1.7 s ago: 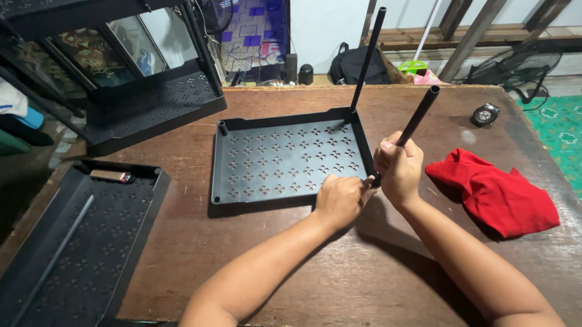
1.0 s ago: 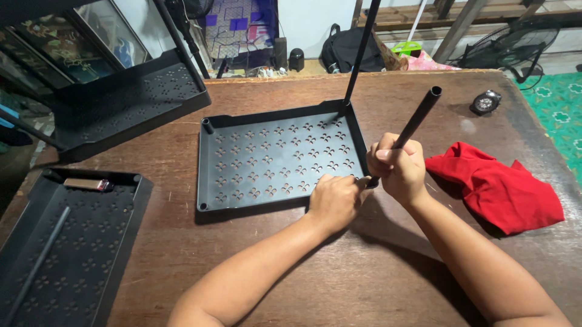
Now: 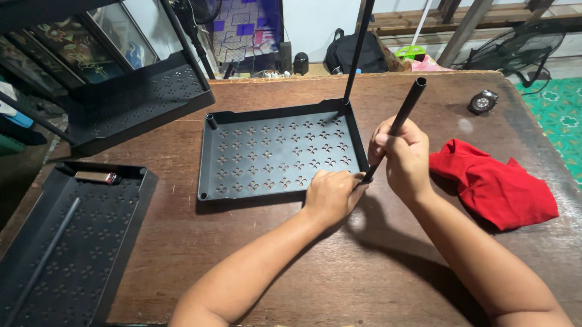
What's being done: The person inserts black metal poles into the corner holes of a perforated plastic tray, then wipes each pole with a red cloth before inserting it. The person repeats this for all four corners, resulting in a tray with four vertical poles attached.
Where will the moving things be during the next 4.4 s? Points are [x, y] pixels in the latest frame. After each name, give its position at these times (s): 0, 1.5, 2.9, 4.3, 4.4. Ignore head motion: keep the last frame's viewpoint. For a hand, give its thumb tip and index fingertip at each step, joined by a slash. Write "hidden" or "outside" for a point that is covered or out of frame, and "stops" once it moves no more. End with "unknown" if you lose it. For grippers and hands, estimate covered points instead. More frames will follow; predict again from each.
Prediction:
red cloth: [496, 186] [496, 186] [496, 186] [378, 191] [384, 181]
left hand: [366, 188]/[361, 182] [367, 188]/[362, 182] [365, 196]/[360, 187] [356, 191]/[350, 191] [354, 194]/[356, 189]
right hand: [382, 138]/[383, 142] [376, 131]/[381, 140] [369, 138]/[381, 144] [365, 183]/[361, 161] [372, 172]/[365, 154]

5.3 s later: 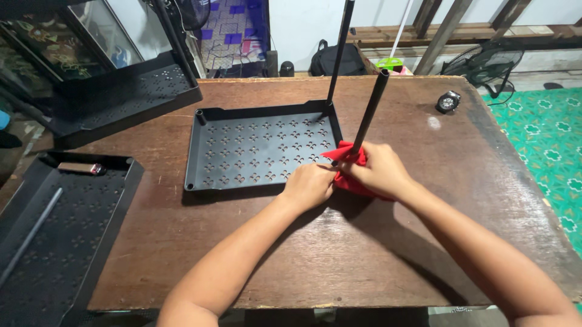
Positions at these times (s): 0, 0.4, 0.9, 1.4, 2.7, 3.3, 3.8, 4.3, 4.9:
black perforated plastic tray: [264, 149] [264, 149] [262, 148] [264, 150] [300, 138] [312, 124] stops
black metal pole: [363, 127] [358, 127] [361, 128] [357, 128] [323, 166] [257, 124] stops
black metal pole: [340, 51] [340, 51] [340, 51] [340, 51] [403, 95] [384, 116] [378, 119] [379, 124] [387, 124]
red cloth: [353, 171] [368, 99] [345, 164] [362, 105] [394, 137] [373, 151] [383, 166] [364, 166] [397, 105]
left hand: [331, 181]/[331, 180] [343, 180]/[340, 177] [328, 180]/[324, 181] [339, 181]/[336, 177] [331, 205]/[311, 203] [273, 163]/[255, 155] [351, 171]/[340, 166] [347, 178]/[339, 175] [349, 182]/[334, 180]
right hand: [341, 164]/[341, 148] [363, 85]/[361, 63] [338, 160]/[338, 143] [355, 103]/[351, 87] [381, 144]/[395, 127] [359, 161]/[363, 147] [380, 151]/[371, 140] [359, 168]/[360, 156] [390, 85]/[388, 75]

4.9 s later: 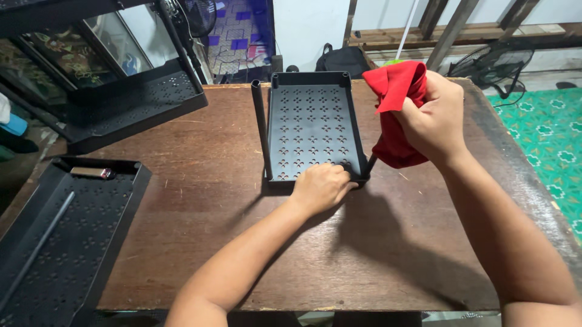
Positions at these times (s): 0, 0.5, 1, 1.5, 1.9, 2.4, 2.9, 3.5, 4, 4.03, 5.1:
black perforated plastic tray: [315, 130] [312, 129] [310, 132] [309, 131] [321, 131] [342, 137] [336, 148] [309, 154] [299, 156] stops
black metal pole: [263, 132] [263, 132] [263, 132] [263, 132] [252, 119] [260, 108] [241, 100] [206, 82] stops
black metal pole: [389, 129] [384, 130] [384, 130] [383, 130] [376, 142] [363, 165] [306, 179] [201, 167] stops
red cloth: [398, 111] [362, 167] [380, 117] [361, 171] [359, 175] [360, 180] [385, 149] [383, 184] [378, 174] [378, 173] [368, 149]
left hand: [354, 186]/[339, 185] [350, 185]/[344, 183] [353, 185]/[339, 184] [348, 185]/[341, 182] [351, 199]/[336, 186] [358, 219]/[337, 199] [318, 220]/[302, 212] [327, 213]/[316, 204] [356, 214]/[347, 167] [356, 214]/[347, 168] [355, 192]/[349, 167]
right hand: [391, 91]/[389, 81] [357, 167]/[360, 156] [382, 97]/[380, 93] [361, 187]/[359, 165] [364, 194]/[357, 170] [361, 208]/[354, 178] [390, 161]/[393, 147] [395, 174]/[384, 160] [378, 167]/[392, 165] [378, 165]/[391, 164] [373, 141]/[375, 144]

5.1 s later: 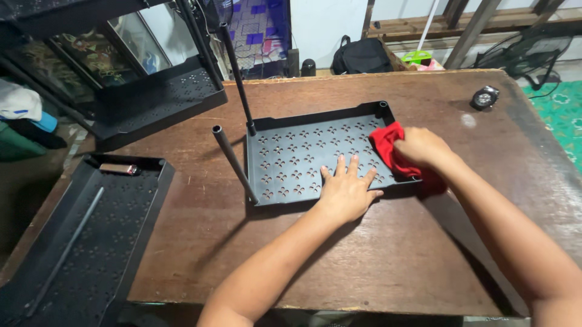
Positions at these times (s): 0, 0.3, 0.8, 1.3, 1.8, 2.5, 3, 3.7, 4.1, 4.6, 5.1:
black perforated plastic tray: [327, 156] [324, 157] [331, 159] [326, 159] [327, 159] [327, 155] [317, 157] [309, 155] stops
black metal pole: [67, 250] [67, 250] [67, 250] [67, 250] [67, 250] [67, 250] [67, 250] [67, 250] [67, 250] [96, 244] [66, 238]
red cloth: [395, 150] [410, 174] [387, 122] [402, 113] [387, 116] [445, 167] [463, 203] stops
left hand: [382, 194]/[375, 169] [384, 196]/[376, 171] [384, 199]/[378, 173] [380, 199]/[371, 170] [381, 196]/[372, 168] [382, 193]/[373, 169] [363, 210]/[354, 182] [123, 242]/[94, 239] [135, 243]/[111, 240] [106, 233]/[96, 234] [72, 239]/[67, 235]
right hand: [399, 142]/[401, 144] [412, 166]/[420, 164] [388, 115]/[391, 104] [366, 112]/[361, 108] [372, 106]/[367, 103] [422, 157]/[416, 151] [410, 189]/[407, 172] [250, 286]/[233, 281] [133, 257]/[112, 246] [144, 227]/[158, 223] [145, 270]/[143, 264]

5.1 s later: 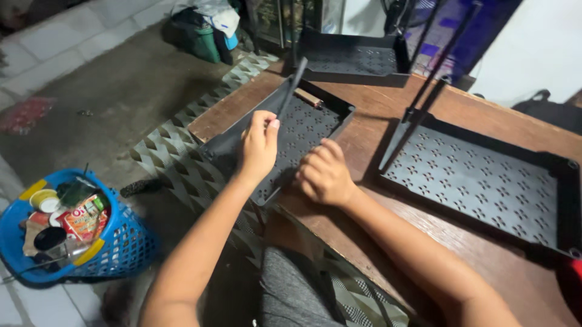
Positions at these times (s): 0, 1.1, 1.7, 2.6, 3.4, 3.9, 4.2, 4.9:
black metal pole: [277, 116] outside outside outside outside outside outside outside
red cloth: [575, 277] outside outside outside outside outside outside outside
left hand: [275, 120]/[272, 116] [577, 256]/outside outside [566, 281]/[580, 279] [564, 268]/[572, 266] [564, 281]/[575, 278] [567, 270]/[574, 268] [568, 271]/[572, 270]
right hand: [299, 176]/[302, 170] outside outside outside outside outside outside outside

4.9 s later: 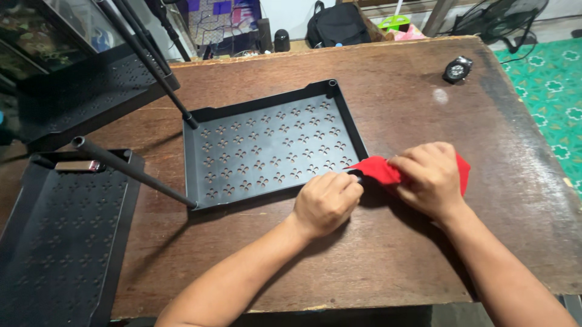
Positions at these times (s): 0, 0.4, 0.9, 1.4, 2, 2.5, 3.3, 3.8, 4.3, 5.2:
black metal pole: [375, 177] [379, 176] [384, 173] [376, 173] [370, 161] [406, 114] [419, 102] [414, 102] [376, 158] [366, 141]
red cloth: [409, 174] [420, 171] [426, 168] [426, 166] [413, 169] [423, 167] [423, 165] [419, 167] [413, 173] [414, 130]
left hand: [356, 190]/[355, 191] [360, 191]/[359, 191] [361, 191]/[359, 189] [353, 187]/[350, 188] [338, 170]/[336, 167] [349, 177]/[348, 154] [347, 177]/[347, 154] [342, 172]/[341, 150] [337, 163]/[328, 149] [339, 158]/[312, 162]
right hand: [397, 176]/[392, 163] [401, 176]/[398, 162] [413, 168]/[408, 157] [412, 170]/[409, 156] [412, 164]/[412, 145] [421, 150]/[429, 148] [428, 146]/[434, 146] [422, 149]/[427, 147] [409, 169]/[413, 155] [418, 118]/[428, 108]

